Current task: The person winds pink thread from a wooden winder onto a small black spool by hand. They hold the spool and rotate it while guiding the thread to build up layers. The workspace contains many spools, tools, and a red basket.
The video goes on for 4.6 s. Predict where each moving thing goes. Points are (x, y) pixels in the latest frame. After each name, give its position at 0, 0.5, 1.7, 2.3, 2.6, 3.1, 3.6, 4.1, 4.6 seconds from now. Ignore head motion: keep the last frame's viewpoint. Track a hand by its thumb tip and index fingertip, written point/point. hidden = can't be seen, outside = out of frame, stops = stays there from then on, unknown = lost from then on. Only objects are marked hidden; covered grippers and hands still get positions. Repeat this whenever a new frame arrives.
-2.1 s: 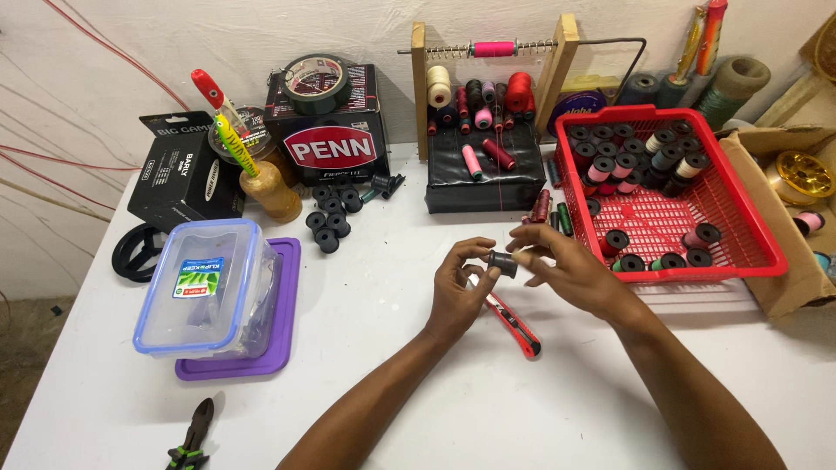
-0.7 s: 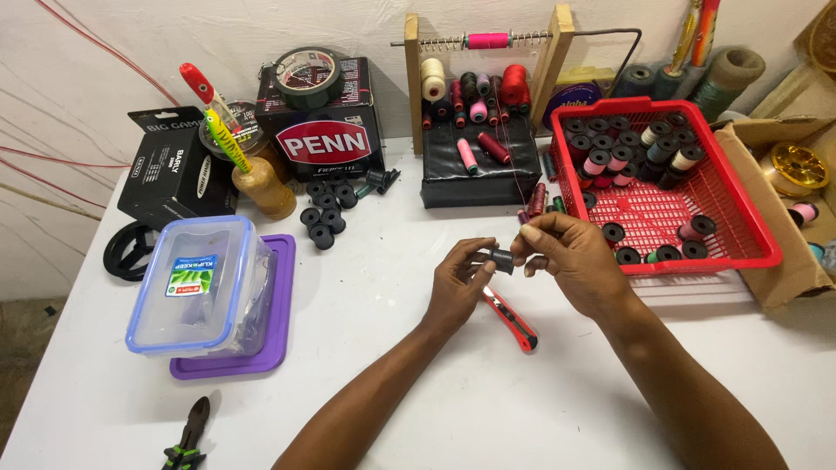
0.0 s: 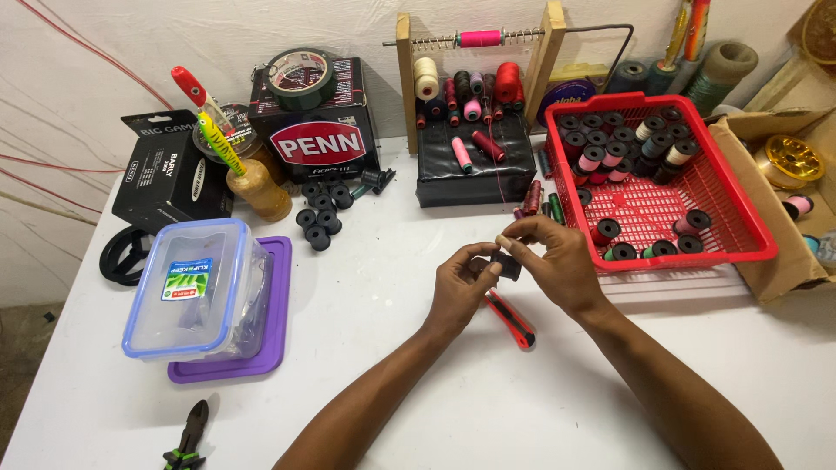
small black spool: (506, 265) (496, 263) (488, 243) (492, 251) (492, 250) (496, 259) (507, 277) (508, 289) (502, 275)
left hand: (498, 267)/(494, 248) (491, 262)/(487, 245) (485, 249)/(478, 234) (485, 243)/(478, 237) (498, 263)/(479, 233) (498, 272)/(483, 240) (510, 292)/(493, 268) (513, 316)/(489, 282) (498, 287)/(488, 259)
right hand: (502, 243)/(504, 233) (507, 229)/(502, 221) (495, 252)/(496, 214) (490, 264)/(480, 234) (492, 266)/(487, 236) (533, 245)/(499, 224) (548, 244)/(484, 281) (535, 253)/(491, 295) (563, 252)/(517, 232)

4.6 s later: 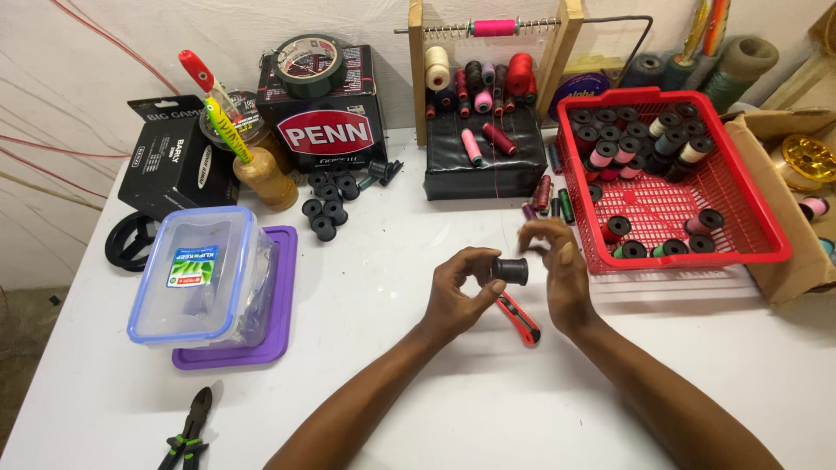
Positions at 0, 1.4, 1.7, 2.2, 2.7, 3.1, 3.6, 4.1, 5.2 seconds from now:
left hand: (506, 282)/(497, 253) (500, 284)/(491, 279) stops
right hand: (574, 248)/(527, 227) (511, 285)/(517, 261) (510, 284)/(515, 262) (515, 279)/(515, 260) (513, 279)/(516, 259) (518, 280)/(517, 258) (516, 278)/(516, 260) (517, 275)/(517, 253) (511, 284)/(514, 268)

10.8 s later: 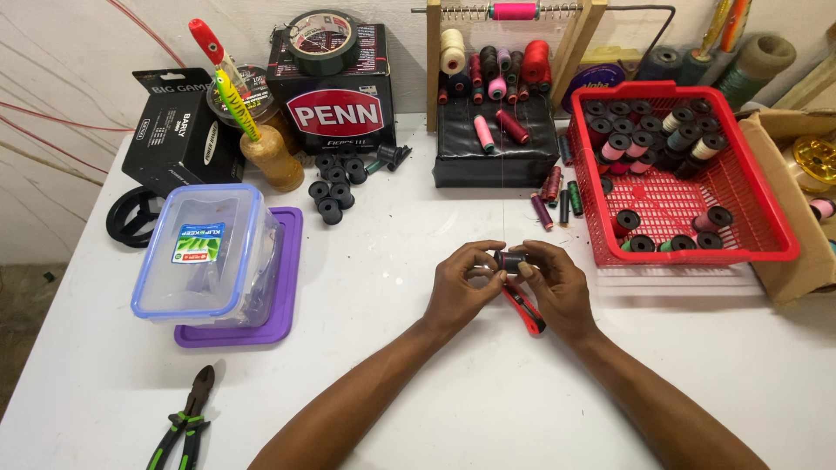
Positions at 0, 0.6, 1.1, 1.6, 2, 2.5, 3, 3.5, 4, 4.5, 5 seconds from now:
small black spool: (511, 262) (508, 259) (503, 255) (501, 255) stops
left hand: (505, 274)/(494, 271) (504, 272)/(494, 266) (500, 270)/(489, 266) (503, 270)/(492, 266) (502, 268)/(491, 262) (501, 268)/(492, 262) (505, 266)/(496, 259) (499, 265)/(490, 261) (499, 262)/(490, 260) (499, 263)/(492, 259) (492, 260)/(490, 258)
right hand: (523, 268)/(524, 246) (519, 270)/(519, 248) (496, 220)/(494, 222) (495, 214)/(495, 226) (491, 215)/(492, 227) (493, 213)/(493, 224) (494, 213)/(492, 223) (498, 210)/(498, 225) (496, 213)/(496, 228) stops

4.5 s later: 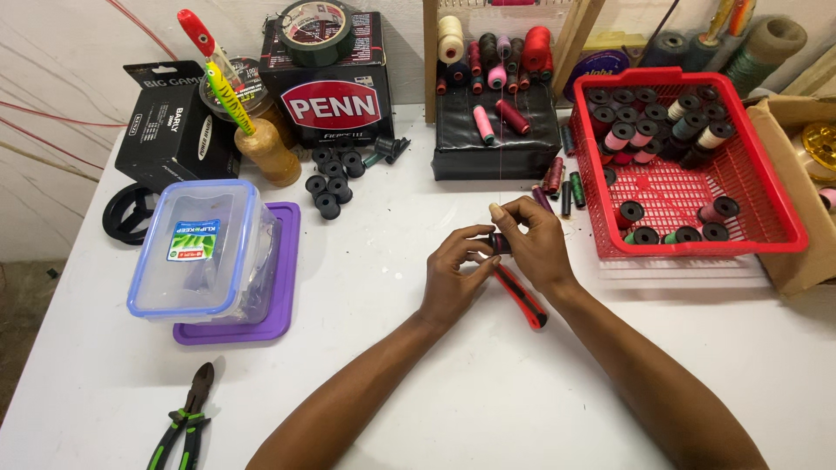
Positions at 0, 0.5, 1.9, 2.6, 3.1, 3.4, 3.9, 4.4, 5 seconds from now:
left hand: (499, 258)/(492, 253) (491, 254)/(490, 252) (500, 255)/(483, 240) (499, 256)/(480, 233) stops

